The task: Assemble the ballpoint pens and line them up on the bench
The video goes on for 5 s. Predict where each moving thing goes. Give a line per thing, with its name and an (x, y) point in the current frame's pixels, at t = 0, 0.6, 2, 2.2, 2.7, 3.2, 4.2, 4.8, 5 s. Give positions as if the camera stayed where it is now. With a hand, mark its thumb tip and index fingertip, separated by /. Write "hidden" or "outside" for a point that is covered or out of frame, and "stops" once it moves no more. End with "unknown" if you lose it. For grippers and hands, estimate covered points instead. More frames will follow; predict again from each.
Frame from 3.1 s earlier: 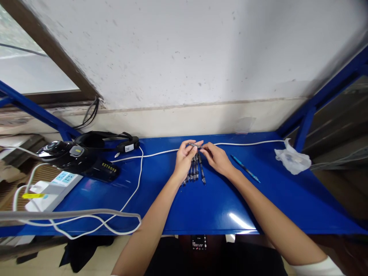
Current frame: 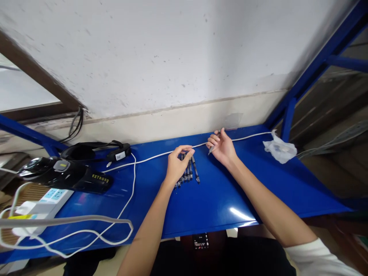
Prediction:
black ballpoint pen: (214, 143) (225, 143) (196, 165) stops
blue ballpoint pen: (236, 163) (236, 163) (236, 163) (235, 164) (214, 150) (188, 146) stops
left hand: (196, 152)/(193, 149) (198, 161)/(195, 158) (195, 159)/(198, 156) (195, 158)/(198, 156) (192, 152)/(194, 148) (182, 145)/(185, 142) (185, 147)/(180, 141) (184, 145)/(180, 150) (184, 145)/(180, 150)
right hand: (222, 126)/(219, 137) (235, 128)/(234, 140) (212, 176)/(210, 166) (234, 169)/(238, 166) (220, 155)/(219, 155) (193, 152)/(194, 154) (194, 153)/(191, 152) (195, 152)/(195, 153) (195, 152)/(196, 153)

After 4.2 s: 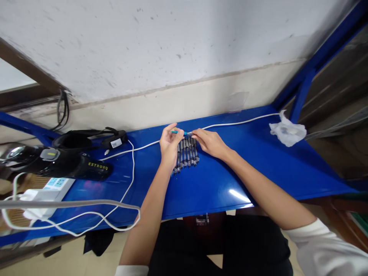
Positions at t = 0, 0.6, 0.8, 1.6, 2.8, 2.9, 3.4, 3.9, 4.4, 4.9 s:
blue ballpoint pen: (186, 133) (185, 134) (185, 133) (184, 133) (169, 130) (169, 131) (183, 133) (188, 134) stops
left hand: (183, 131)/(177, 125) (182, 130)/(179, 135) (183, 130)/(178, 136) (184, 131)/(184, 131) (164, 126)/(168, 129) (164, 126)/(168, 129) (179, 128)/(182, 131) (188, 132)/(188, 127) (190, 135)/(184, 125) (190, 136)/(186, 129)

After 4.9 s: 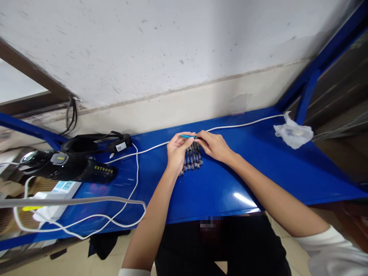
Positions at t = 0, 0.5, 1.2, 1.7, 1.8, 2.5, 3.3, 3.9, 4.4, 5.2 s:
blue ballpoint pen: (192, 137) (191, 138) (192, 137) (192, 137) (191, 137) (219, 126) (234, 129) (214, 122) (206, 149) (205, 155)
left hand: (194, 139)/(190, 133) (195, 141)/(188, 129) (193, 139)/(187, 130) (193, 138)/(190, 135) (193, 138)/(190, 136) (178, 133)/(181, 134) (166, 131)/(174, 135) (148, 130)/(158, 135) (152, 133)/(159, 136) (187, 161)/(185, 145)
right hand: (196, 141)/(194, 140) (196, 142)/(195, 141) (196, 142)/(195, 141) (196, 142)/(194, 141) (196, 142)/(194, 141) (225, 109)/(223, 121) (248, 110)/(245, 126) (227, 110)/(217, 120) (199, 158)/(201, 151) (204, 175)/(198, 145)

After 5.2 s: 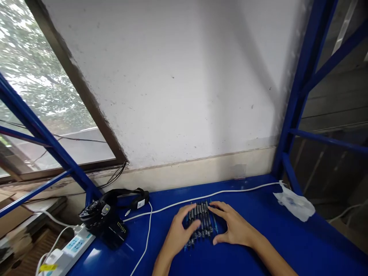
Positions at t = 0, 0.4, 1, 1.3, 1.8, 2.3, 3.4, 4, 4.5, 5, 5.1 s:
blue ballpoint pen: (186, 228) (188, 228) (187, 224) (189, 220) (189, 220) (187, 220) (188, 228) stops
left hand: (198, 224)/(196, 206) (193, 257)/(191, 224) (202, 257)/(201, 217) (204, 251)/(205, 216) (203, 246)/(205, 218) (201, 243)/(202, 217) (188, 217)/(190, 208) (190, 218)/(191, 209) (190, 219)/(192, 208) (187, 214)/(187, 208) (187, 215)/(186, 209)
right hand: (215, 246)/(208, 208) (212, 247)/(205, 212) (210, 251)/(202, 214) (210, 251)/(202, 215) (210, 251)/(203, 211) (209, 248)/(203, 210) (204, 220)/(206, 204) (203, 222)/(206, 203) (200, 223)/(202, 204) (201, 220)/(201, 201) (203, 213)/(203, 199)

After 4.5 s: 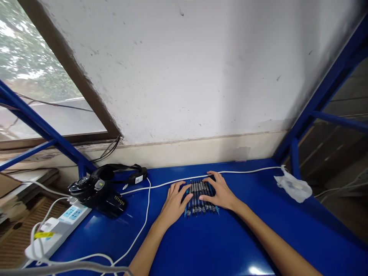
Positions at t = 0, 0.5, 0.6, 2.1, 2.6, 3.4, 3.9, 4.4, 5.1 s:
blue ballpoint pen: (186, 201) (187, 199) (187, 200) (170, 185) (168, 187) (172, 185) (195, 177) (195, 177) (194, 180)
left hand: (190, 196)/(192, 185) (187, 191)/(187, 185) (187, 192)/(186, 187) (173, 187)/(173, 184) (174, 189)/(173, 186) (171, 184)/(171, 181) (198, 182)/(196, 181) (193, 175)/(194, 173) (191, 176)/(189, 175)
right hand: (200, 199)/(202, 182) (202, 197)/(202, 180) (204, 192)/(204, 178) outside unknown

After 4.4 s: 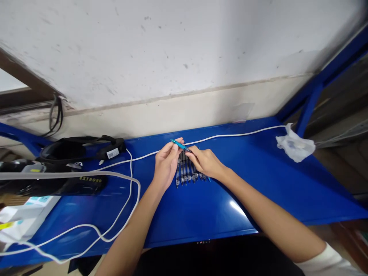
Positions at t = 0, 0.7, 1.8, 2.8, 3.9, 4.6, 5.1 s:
blue ballpoint pen: (182, 146) (181, 150) (181, 148) (164, 142) (162, 142) (182, 148) (185, 147)
left hand: (178, 145)/(181, 141) (176, 146)/(174, 145) (177, 145)/(176, 139) (163, 139)/(166, 141) (158, 139)/(164, 137) (178, 145)/(181, 140) (180, 148)/(181, 141)
right hand: (188, 155)/(186, 153) (187, 158)/(189, 163) (189, 156)/(182, 147) (192, 152)/(185, 146) (190, 152)/(188, 151) (188, 155)/(188, 153) (188, 154)/(190, 154)

